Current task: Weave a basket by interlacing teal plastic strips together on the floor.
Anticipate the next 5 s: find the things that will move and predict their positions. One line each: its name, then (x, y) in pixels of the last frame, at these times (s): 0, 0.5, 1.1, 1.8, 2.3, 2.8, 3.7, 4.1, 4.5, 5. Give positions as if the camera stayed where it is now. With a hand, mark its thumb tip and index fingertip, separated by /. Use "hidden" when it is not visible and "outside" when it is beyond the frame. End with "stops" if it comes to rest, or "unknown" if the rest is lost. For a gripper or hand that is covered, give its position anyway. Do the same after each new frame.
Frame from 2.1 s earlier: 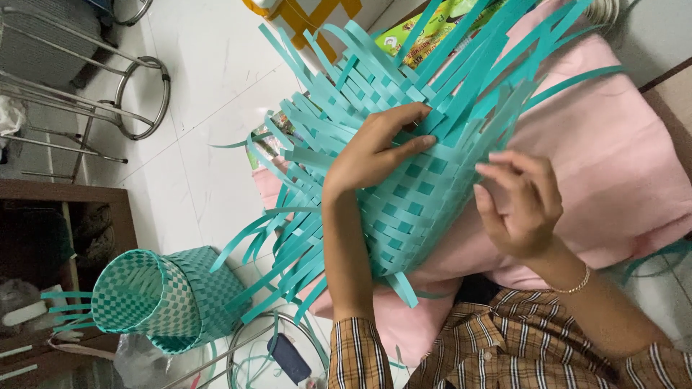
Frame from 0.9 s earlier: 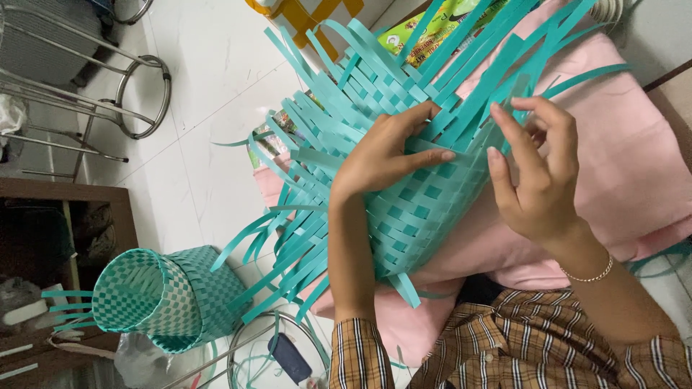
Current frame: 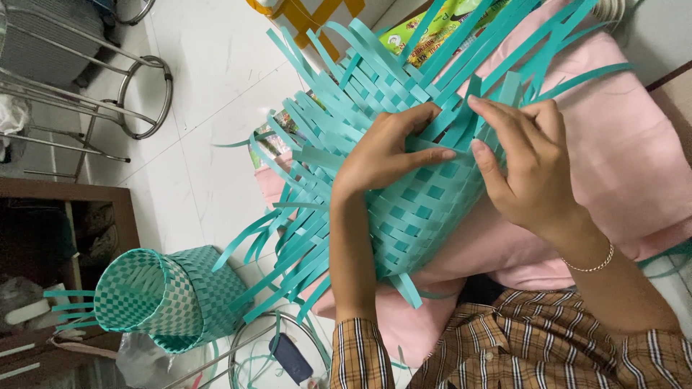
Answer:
partly woven teal basket: (404, 162) (403, 163) (406, 164) (400, 161) (395, 163) (396, 162) (395, 160) (394, 161) (391, 161) (387, 162)
left hand: (458, 156)/(427, 140) (459, 158)/(424, 144) (458, 158)/(425, 144) (451, 151)/(421, 139) (444, 152)/(417, 140) (444, 153)/(413, 141) (447, 149)/(418, 137) stops
right hand: (478, 140)/(471, 102) (487, 138)/(481, 102) (534, 142)/(540, 124) (507, 164)/(511, 142) (509, 160)/(538, 118) (495, 160)/(521, 120) (515, 172)/(525, 152) (495, 170)/(485, 147) (479, 146)/(473, 110) (471, 130)/(479, 106)

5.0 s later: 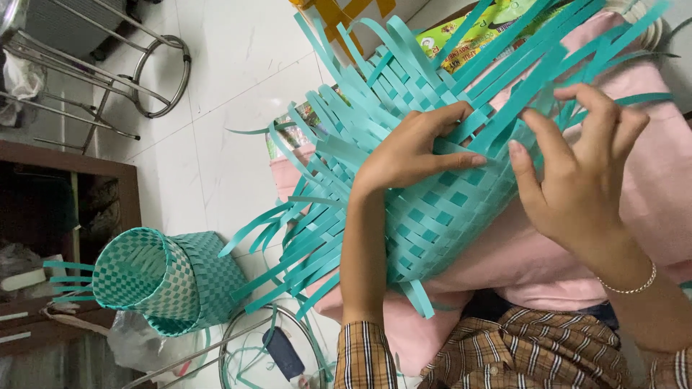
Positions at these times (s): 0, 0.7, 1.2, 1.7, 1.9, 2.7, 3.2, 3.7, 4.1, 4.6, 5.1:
left hand: (488, 159)/(458, 141) (480, 164)/(460, 142) (478, 164)/(458, 146) (479, 163)/(462, 138) (477, 163)/(463, 139) (477, 157)/(475, 117) (478, 157)/(477, 125) (484, 162)/(462, 150) (481, 160)/(462, 144) (481, 165)/(472, 134) (477, 156)/(478, 121)
right hand: (516, 140)/(526, 116) (518, 123)/(519, 96) (542, 92)/(547, 78) (528, 80)/(525, 58) (537, 83)/(533, 47) (483, 182)/(475, 170) (490, 189)/(473, 173) (501, 209)/(494, 204) (521, 201)/(516, 230) (561, 157)/(573, 141) (540, 165)/(547, 147)

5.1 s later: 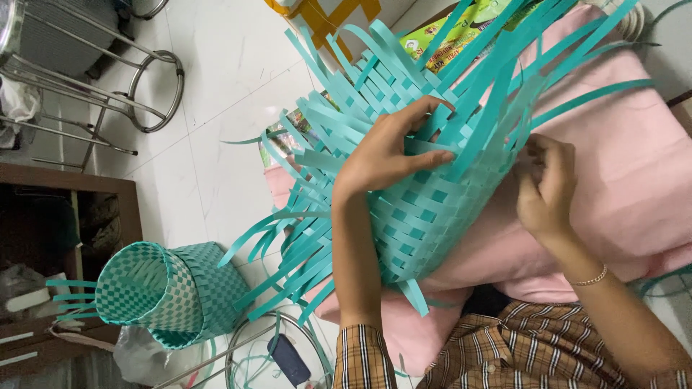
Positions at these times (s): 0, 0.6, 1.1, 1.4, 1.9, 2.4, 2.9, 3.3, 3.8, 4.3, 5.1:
partly woven teal basket: (409, 164) (405, 166) (400, 169) stops
left hand: (456, 155)/(455, 120) (453, 156)/(457, 122) (444, 159)/(452, 129) (439, 163)/(453, 129) (436, 163)/(453, 122) (441, 163)/(453, 129) (444, 163)/(455, 131) stops
right hand: (524, 159)/(530, 141) (518, 169)/(530, 151) (528, 182)/(538, 175) (498, 160)/(466, 154) (473, 153)/(451, 150) (496, 151)/(491, 138) (491, 193)/(488, 203) (480, 222)/(482, 222) (474, 235)/(477, 232) (474, 233)/(476, 231) (523, 195)/(525, 206)

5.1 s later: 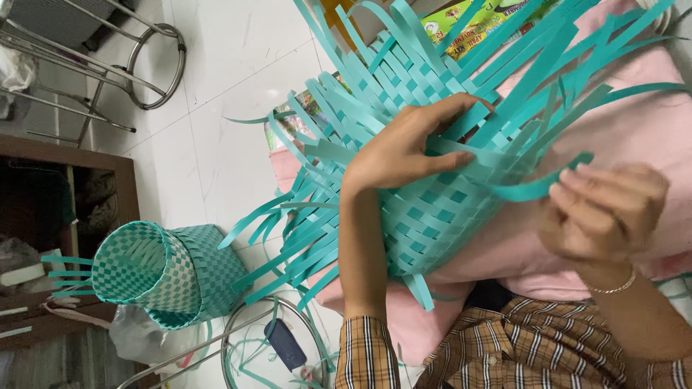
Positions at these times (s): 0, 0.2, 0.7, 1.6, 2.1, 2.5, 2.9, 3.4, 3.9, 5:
partly woven teal basket: (422, 159) (422, 159) (420, 158) (422, 156) (423, 159) (426, 157) (424, 157) (423, 156) (436, 157) (428, 153)
left hand: (475, 154)/(490, 119) (478, 154)/(488, 115) (477, 152)/(481, 117) (478, 143)/(483, 115) (481, 152)/(488, 118) (482, 153)/(489, 111) (485, 153)/(490, 117) (482, 146)/(488, 113) (507, 150)/(485, 116) (486, 152)/(491, 103)
right hand: (555, 188)/(557, 200) (573, 151)/(560, 161) (502, 227)/(505, 223) (531, 150)/(495, 147) (514, 179)/(507, 116) (489, 149)/(523, 133) (486, 189)/(503, 144) (579, 112)/(589, 103) (554, 120)/(534, 98) (643, 111)/(648, 93)

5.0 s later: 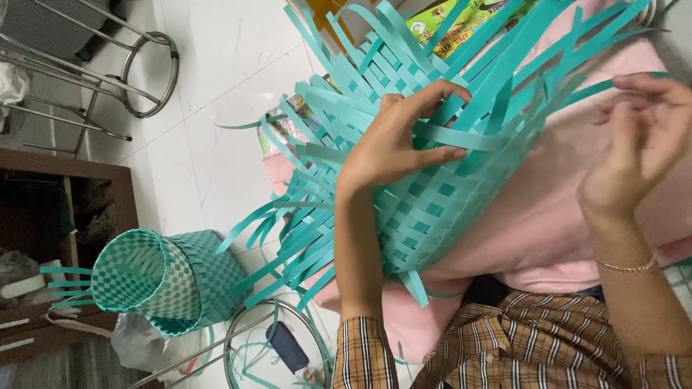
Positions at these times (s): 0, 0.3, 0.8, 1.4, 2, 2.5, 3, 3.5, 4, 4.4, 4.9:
left hand: (467, 152)/(469, 105) (462, 150)/(464, 101) (454, 147)/(459, 94) (449, 139)/(457, 90) (433, 142)/(467, 76) (432, 110)/(470, 79) (415, 73)/(410, 33) (376, 88)/(389, 99) (437, 110)/(429, 109) (411, 99)/(429, 110) (474, 118)/(479, 108)
right hand: (618, 106)/(622, 89) (538, 151)/(537, 130) (531, 179)/(530, 155) (526, 172)/(526, 157) (506, 152)/(535, 123) (492, 157)/(526, 99) (489, 164)/(506, 170) (496, 162)/(506, 176) (501, 152)/(508, 161) (501, 149)/(507, 169) (506, 146)/(510, 164)

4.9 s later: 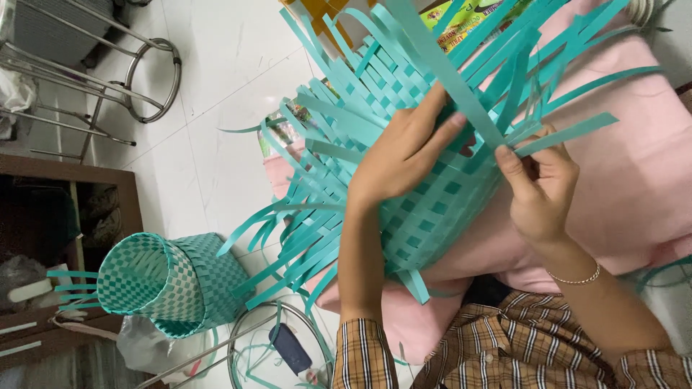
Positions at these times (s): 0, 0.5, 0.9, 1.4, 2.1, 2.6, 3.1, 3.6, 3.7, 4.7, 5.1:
left hand: (465, 119)/(471, 108) (483, 147)/(458, 123) (484, 158)/(448, 132) (481, 154)/(457, 126) (447, 138)/(435, 128) (454, 132)/(456, 128) (441, 145)/(446, 132) (449, 145)/(446, 140) (453, 145)/(450, 143) (453, 133)/(452, 119) (464, 135)/(460, 106)
right hand: (501, 146)/(505, 163) (500, 142)/(500, 155) (497, 144)/(503, 150) (495, 148)/(504, 154) (476, 145)/(512, 172) (471, 136)/(532, 167) (477, 133)/(488, 143) (470, 141)/(487, 140) (468, 141)/(489, 140) (469, 140)/(506, 157) (486, 131)/(503, 145)

